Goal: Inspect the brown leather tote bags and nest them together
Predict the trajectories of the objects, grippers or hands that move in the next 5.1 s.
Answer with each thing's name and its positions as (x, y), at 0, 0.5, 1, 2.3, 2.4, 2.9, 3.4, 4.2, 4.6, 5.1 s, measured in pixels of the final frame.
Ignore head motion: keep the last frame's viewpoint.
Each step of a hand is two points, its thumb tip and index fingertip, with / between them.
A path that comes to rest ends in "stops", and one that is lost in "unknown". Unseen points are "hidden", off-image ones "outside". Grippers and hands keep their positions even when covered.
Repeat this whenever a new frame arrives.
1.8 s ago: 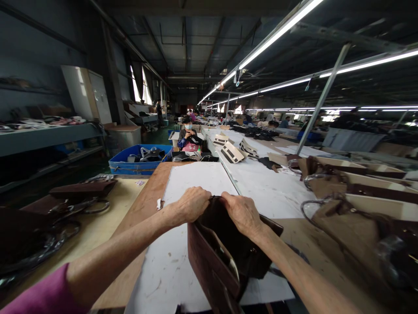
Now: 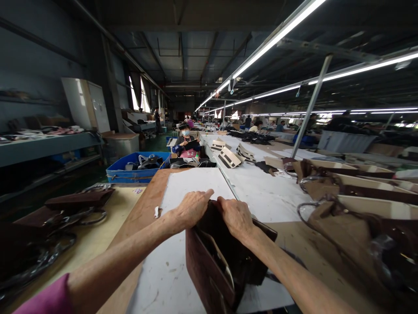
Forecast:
brown leather tote bag: (223, 253) (223, 257) (222, 258) (230, 265) (232, 262) (232, 255) (198, 238) (209, 267) (199, 255) (195, 259)
left hand: (205, 204)/(210, 201) (211, 205)/(210, 206) (212, 204)/(214, 205) (220, 207)/(223, 208) (225, 205)/(228, 206) (224, 307)/(201, 235) (182, 281)/(166, 245) (170, 244)/(175, 244) (168, 241)/(176, 237) (168, 238)/(173, 230)
right hand: (217, 201)/(221, 206) (236, 214)/(239, 220) (247, 220)/(246, 225) (274, 261)/(281, 283) (261, 253)/(261, 249) (220, 210)/(215, 206) (218, 204)/(216, 207) (246, 234)/(253, 244) (222, 226)/(213, 212) (195, 221)/(195, 228)

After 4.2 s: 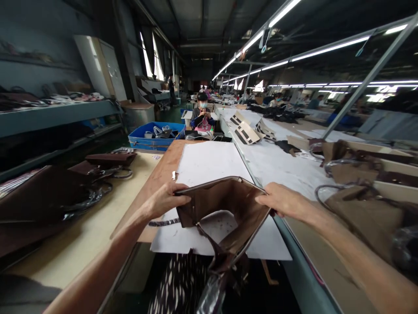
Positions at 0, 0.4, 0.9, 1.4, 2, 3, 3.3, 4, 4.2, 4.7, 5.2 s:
brown leather tote bag: (223, 220) (214, 210) (211, 212) (214, 214) (214, 213) (220, 212) (220, 211) (223, 207) (221, 206) (221, 209) (218, 211)
left hand: (189, 197)/(193, 198) (187, 195)/(194, 194) (188, 193)/(192, 188) (190, 188)/(194, 189) (192, 189)/(193, 191) (212, 181)/(211, 184) (210, 181)/(207, 185) (209, 178)/(213, 177) (215, 176)/(217, 176) (224, 173)/(223, 176) (223, 174)/(225, 177)
right hand: (262, 200)/(267, 209) (238, 190)/(231, 177) (212, 182)/(212, 189) (216, 179)/(214, 183) (217, 178)/(217, 184) (243, 190)/(247, 178) unknown

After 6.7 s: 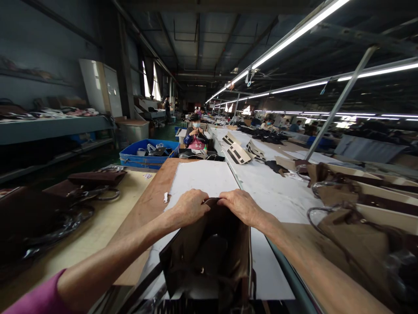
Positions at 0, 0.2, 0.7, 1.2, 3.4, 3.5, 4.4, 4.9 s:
brown leather tote bag: (208, 251) (205, 250) (203, 250) (210, 258) (225, 253) (225, 252) (223, 249) (226, 246)
left hand: (206, 206)/(207, 209) (199, 208)/(196, 214) (199, 211)/(196, 217) (180, 233)/(174, 249) (196, 207)/(205, 197) (201, 206)/(212, 196) (204, 210)/(216, 194) (215, 207)/(223, 204)
right hand: (219, 202)/(223, 207) (217, 202)/(220, 204) (216, 202)/(219, 207) (208, 206)/(209, 212) unknown

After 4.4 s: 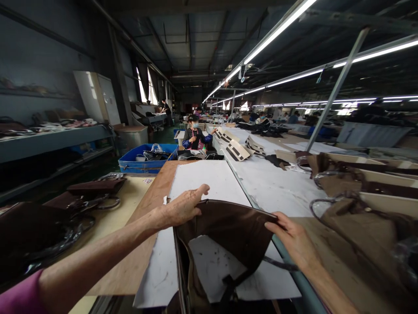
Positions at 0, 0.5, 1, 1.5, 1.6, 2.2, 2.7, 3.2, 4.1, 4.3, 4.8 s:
left hand: (197, 211)/(209, 194) (208, 208)/(216, 204) (209, 205)/(214, 205) (210, 203)/(213, 207) (210, 203)/(213, 207) (208, 203)/(212, 209) (207, 205)/(210, 206) (196, 203)/(204, 194) (236, 217)/(244, 214) (246, 220)/(248, 223) (240, 219)/(248, 217)
right hand: (267, 223)/(265, 222) (267, 220)/(264, 218) (264, 216)/(260, 212) (262, 214)/(259, 215) (261, 213)/(257, 212) (250, 214)/(250, 217) (254, 215)/(250, 215) (257, 221)/(261, 231) (258, 232)/(256, 234) (258, 232)/(256, 234) (264, 235)/(264, 227)

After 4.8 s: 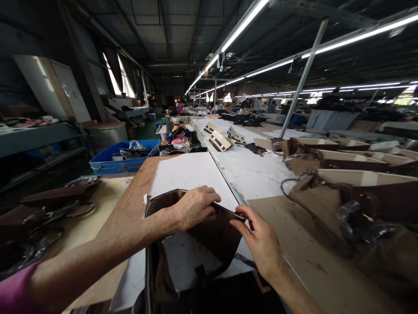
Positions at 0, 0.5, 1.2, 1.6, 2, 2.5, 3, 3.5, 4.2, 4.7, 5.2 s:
brown leather tote bag: (191, 244) (189, 245) (191, 243) (177, 249) (176, 251) (176, 249) (176, 249) (175, 248) (172, 239) stops
left hand: (213, 208)/(220, 205) (215, 208)/(222, 209) (203, 201)/(208, 200) (177, 204)/(182, 200) (175, 206)/(179, 206) (177, 205)/(180, 208) (176, 205)/(179, 211) (185, 220)/(187, 226) (172, 206)/(172, 213) (169, 200)/(170, 204) (167, 201)/(170, 205)
right hand: (234, 219)/(235, 212) (237, 219)/(234, 212) (237, 216)/(234, 214) (233, 212)/(234, 211) (232, 208)/(236, 204) (232, 208)/(236, 204) (231, 207)/(235, 204) (229, 205)/(231, 201) (227, 201)/(223, 197) (225, 202)/(222, 200) (213, 198)/(212, 202)

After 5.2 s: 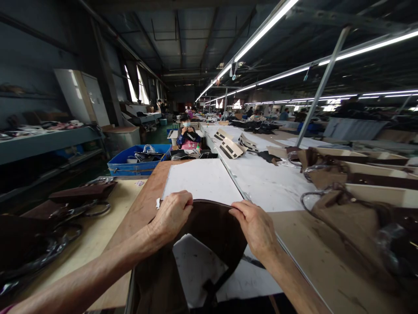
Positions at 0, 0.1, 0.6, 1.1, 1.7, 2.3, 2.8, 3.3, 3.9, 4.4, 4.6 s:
brown leather tote bag: (189, 250) (189, 250) (188, 250) (188, 251) (186, 252) (187, 249) (188, 247) (188, 242) stops
left hand: (186, 208)/(189, 212) (186, 207)/(189, 212) (186, 207)/(188, 211) (186, 207)/(188, 212) (184, 208)/(187, 212) (186, 212)/(189, 215) (193, 230)/(196, 234) (185, 228)/(186, 229) (181, 204)/(185, 209) stops
right hand: (233, 208)/(232, 212) (231, 207)/(229, 212) (219, 205)/(219, 210) (207, 203)/(205, 206) (210, 211)/(206, 207) (215, 202)/(215, 211) (211, 201)/(220, 207) (211, 195)/(217, 204) (216, 208)/(217, 203) (220, 204)/(219, 211) (221, 203)/(223, 213)

